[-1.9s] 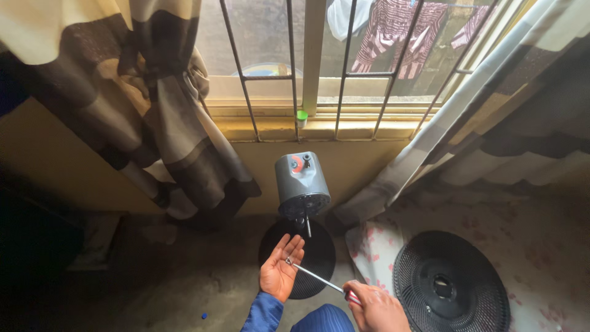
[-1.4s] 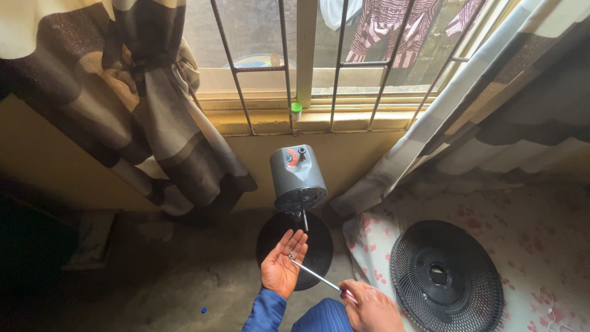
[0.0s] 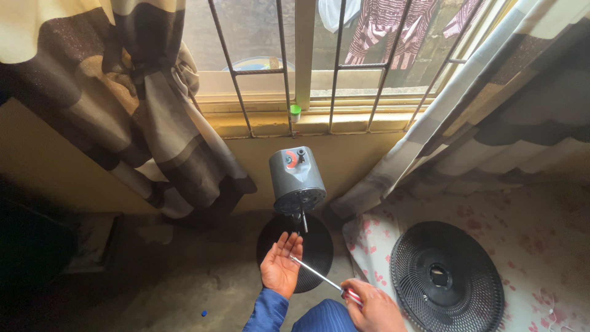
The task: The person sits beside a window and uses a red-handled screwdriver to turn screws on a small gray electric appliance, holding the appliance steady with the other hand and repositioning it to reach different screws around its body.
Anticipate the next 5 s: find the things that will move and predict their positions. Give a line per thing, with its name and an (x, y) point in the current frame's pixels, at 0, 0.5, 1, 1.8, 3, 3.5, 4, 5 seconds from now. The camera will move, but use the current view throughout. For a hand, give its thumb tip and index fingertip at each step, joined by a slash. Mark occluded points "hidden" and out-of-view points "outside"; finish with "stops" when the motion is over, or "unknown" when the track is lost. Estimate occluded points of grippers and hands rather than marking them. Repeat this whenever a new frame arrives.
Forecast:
red-handled screwdriver: (336, 287) (334, 279) (335, 276) (335, 276) (333, 276) (330, 271) (330, 262) (334, 188)
small metal screw: (291, 255) (295, 246) (299, 242) (299, 240) (298, 240) (302, 221) (311, 214) (321, 153)
left hand: (274, 243)/(287, 233) (287, 239)/(299, 235) (295, 240)/(299, 232) (295, 241)/(299, 231) (287, 246)/(296, 234) (312, 243)/(325, 240) (299, 234)/(317, 228) (261, 181)/(272, 196)
right hand: (350, 302)/(343, 284) (346, 295)/(342, 283) (345, 292)/(343, 281) (346, 292)/(343, 280) (342, 292)/(339, 278) (339, 286)/(337, 276) (336, 278)/(329, 271) (324, 204)/(331, 184)

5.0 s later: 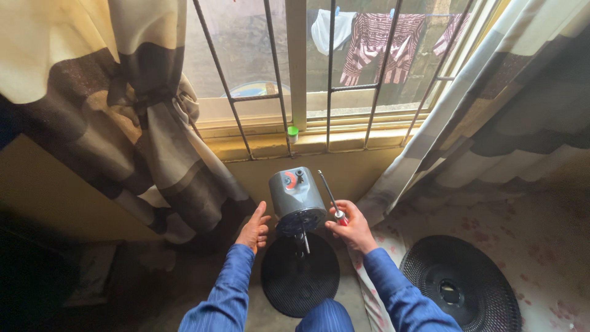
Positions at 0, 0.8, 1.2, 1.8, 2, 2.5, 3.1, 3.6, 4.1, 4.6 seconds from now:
red-handled screwdriver: (336, 207) (321, 207) (322, 207) (324, 205) (325, 204) (325, 203) (328, 204) (333, 206) stops
left hand: (262, 202)/(273, 217) (271, 197)/(296, 207) (277, 188)/(297, 207) (284, 187)/(291, 197) (282, 185)/(292, 196) (284, 185)/(291, 191) (280, 181)/(286, 187) (279, 183)/(290, 193) (281, 186)/(289, 197) (283, 191)/(292, 201)
right hand: (326, 223)/(332, 203) (316, 223)/(320, 200) (320, 220)/(326, 199) (320, 216)/(325, 199) (319, 215)/(324, 199) (321, 211)/(323, 204) (320, 210)/(321, 206) (321, 213)/(322, 208) (322, 211)/(324, 205) (322, 209)/(326, 204)

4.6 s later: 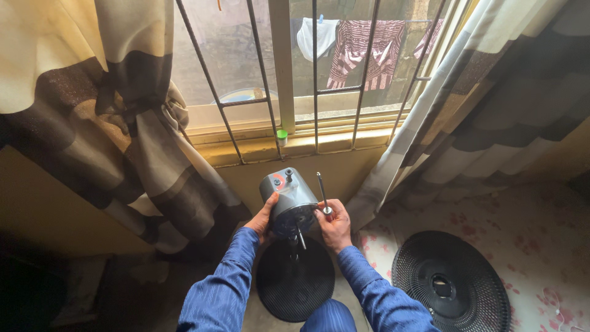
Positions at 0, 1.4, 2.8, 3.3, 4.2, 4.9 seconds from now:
red-handled screwdriver: (326, 205) (324, 204) (310, 201) stops

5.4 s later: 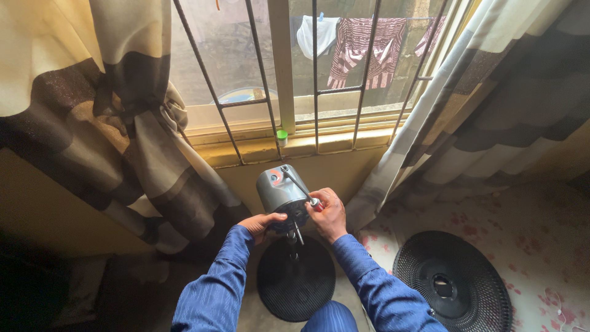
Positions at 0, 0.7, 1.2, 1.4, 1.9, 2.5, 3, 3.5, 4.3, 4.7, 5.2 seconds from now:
red-handled screwdriver: (309, 196) (306, 196) (306, 195) (306, 195) (306, 196) (306, 196) (305, 198) (317, 208) (327, 249) stops
left hand: (286, 215)/(292, 219) (286, 218)/(291, 220) (287, 213)/(291, 216) (287, 210)/(284, 205) (289, 211)/(279, 210) (288, 212)/(273, 217) (286, 211)/(272, 216) (285, 209)/(271, 218) (284, 208)/(272, 217) (286, 208)/(273, 212) (287, 208)/(273, 211)
right hand: (307, 204)/(311, 198) (307, 203)/(309, 196) (306, 204)/(309, 197) (307, 203)/(310, 197) (307, 205)/(310, 197) (307, 205)/(310, 197) (305, 206)/(307, 197) (316, 224)/(322, 215) (333, 267)/(337, 254) stops

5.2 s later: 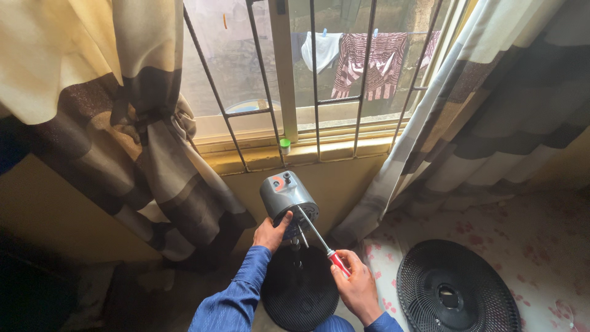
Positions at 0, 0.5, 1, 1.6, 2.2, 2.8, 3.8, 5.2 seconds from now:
red-handled screwdriver: (328, 250) (326, 249) (324, 243) (321, 237) (322, 232) (321, 231) (320, 231) (317, 234)
left hand: (289, 213)/(277, 217) (289, 213)/(276, 220) (287, 209)/(273, 216) (285, 203)/(273, 215) (285, 202)/(271, 214) (285, 203)/(272, 217) (288, 218)/(274, 178) (291, 215)/(273, 181)
right hand: (333, 266)/(337, 254) (333, 269)/(342, 257) (335, 263)/(339, 259) (327, 268)/(337, 253) (336, 260)/(342, 245) (338, 256)/(345, 242) (332, 263)/(342, 244) (328, 267)/(329, 251)

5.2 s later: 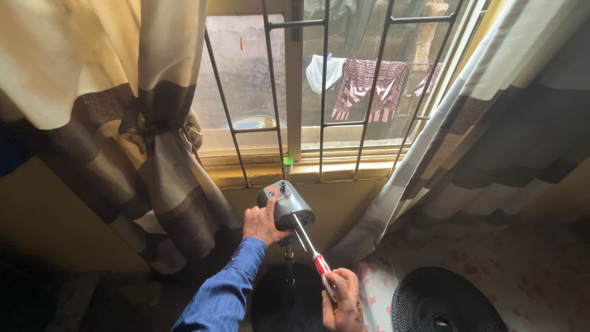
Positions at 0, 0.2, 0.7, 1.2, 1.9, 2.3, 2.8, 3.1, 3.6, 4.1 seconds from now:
left hand: (290, 234)/(274, 198) (289, 233)/(276, 193) (296, 234)/(278, 196) (294, 231)/(275, 198) (291, 231)/(274, 199) (294, 231)/(275, 200) (294, 235)/(278, 201) (294, 235)/(278, 200) (296, 232)/(281, 199) (295, 230)/(287, 193)
right hand: (326, 290)/(328, 274) (326, 291)/(329, 273) (329, 283)/(334, 268) (322, 284)/(325, 269) (328, 284)/(338, 266) (333, 283)/(345, 266) (337, 279)/(342, 265) (330, 280)/(331, 267) (340, 266)/(352, 258) (332, 270)/(337, 263)

